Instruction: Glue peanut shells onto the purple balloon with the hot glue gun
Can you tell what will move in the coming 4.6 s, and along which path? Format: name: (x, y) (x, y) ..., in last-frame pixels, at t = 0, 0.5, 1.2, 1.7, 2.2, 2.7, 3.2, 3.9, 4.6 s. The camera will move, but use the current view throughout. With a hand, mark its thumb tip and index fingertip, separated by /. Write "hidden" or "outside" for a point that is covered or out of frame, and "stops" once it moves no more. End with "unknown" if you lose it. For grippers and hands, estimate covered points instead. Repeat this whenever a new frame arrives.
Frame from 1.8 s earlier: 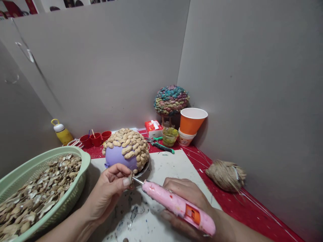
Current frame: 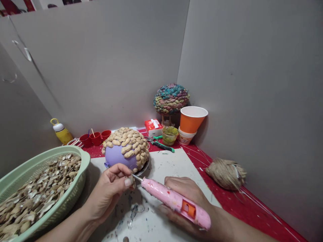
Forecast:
peanut shell: (133, 181) (133, 181) (132, 178) (132, 176) (132, 177) (131, 176) (131, 175) (129, 174) (127, 171)
left hand: (133, 181)/(129, 176) (132, 179)/(129, 172) (131, 178)/(127, 169) (132, 177)/(128, 169) (131, 178)/(126, 169) (130, 177)/(125, 168) (130, 176)/(125, 167) (128, 175)/(122, 166) (126, 172)/(121, 164)
right hand: (160, 206)/(173, 209) (160, 206)/(173, 209) (160, 203)/(174, 208) (160, 203)/(168, 205) (159, 201)/(171, 207) (162, 199)/(174, 209) (163, 199)/(176, 210) stops

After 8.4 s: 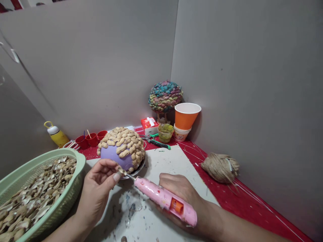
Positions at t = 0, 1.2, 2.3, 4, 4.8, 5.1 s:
pink hot glue gun: (164, 199) (164, 199) (164, 198) (144, 126) stops
peanut shell: (121, 170) (121, 170) (121, 171) hidden (125, 147) (124, 148)
purple balloon covered in peanut shells: (121, 149) (121, 149) (121, 149) (129, 151) stops
left hand: (120, 172)/(114, 166) (120, 172)/(115, 166) (119, 173)/(114, 166) (122, 148)/(123, 148) stops
right hand: (156, 199)/(169, 209) (155, 198)/(169, 208) (156, 197)/(169, 209) (134, 132)/(132, 130) (137, 134)/(134, 134) (136, 134)/(134, 135)

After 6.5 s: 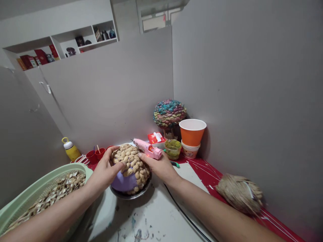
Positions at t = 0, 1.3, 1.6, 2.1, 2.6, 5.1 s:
pink hot glue gun: (148, 148) (149, 147) (143, 154) (136, 152) (142, 148) hidden
peanut shell: (117, 161) (119, 159) (115, 161) (116, 162) (114, 157) (122, 165)
left hand: (125, 162)/(122, 148) (121, 158)/(121, 149) (120, 165)/(121, 149) (120, 166)/(122, 149) (116, 159)/(118, 155) (121, 165)/(125, 166)
right hand: (138, 154)/(138, 154) (138, 154)/(135, 150) (133, 161)/(130, 154) (128, 160)/(128, 155) (134, 156)/(135, 157) unknown

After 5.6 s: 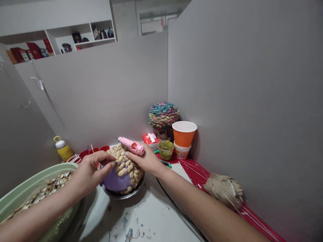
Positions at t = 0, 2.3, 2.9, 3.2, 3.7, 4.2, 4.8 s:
left hand: (113, 163)/(116, 165) (115, 164)/(120, 163) (114, 166)/(118, 165) (117, 166)/(120, 165) (119, 164)/(121, 168) (118, 164)/(122, 165) (118, 164)/(123, 163)

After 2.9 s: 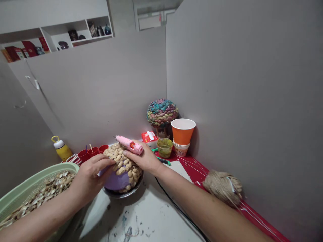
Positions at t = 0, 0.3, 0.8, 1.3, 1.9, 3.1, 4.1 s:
peanut shell: (115, 166) (115, 166) (117, 164) (118, 163) (118, 163) (114, 167) (113, 191)
left hand: (112, 165)/(116, 164) (114, 165)/(117, 164) (117, 163)/(118, 167) (115, 163)/(119, 164) (116, 163)/(121, 162) (112, 165)/(113, 166) (108, 195)/(109, 199)
right hand: (124, 152)/(121, 148) (123, 153)/(122, 148) (124, 152)/(126, 152) (124, 152)/(126, 152) (121, 156)/(126, 155) (120, 159)/(125, 157) (120, 160)/(121, 158)

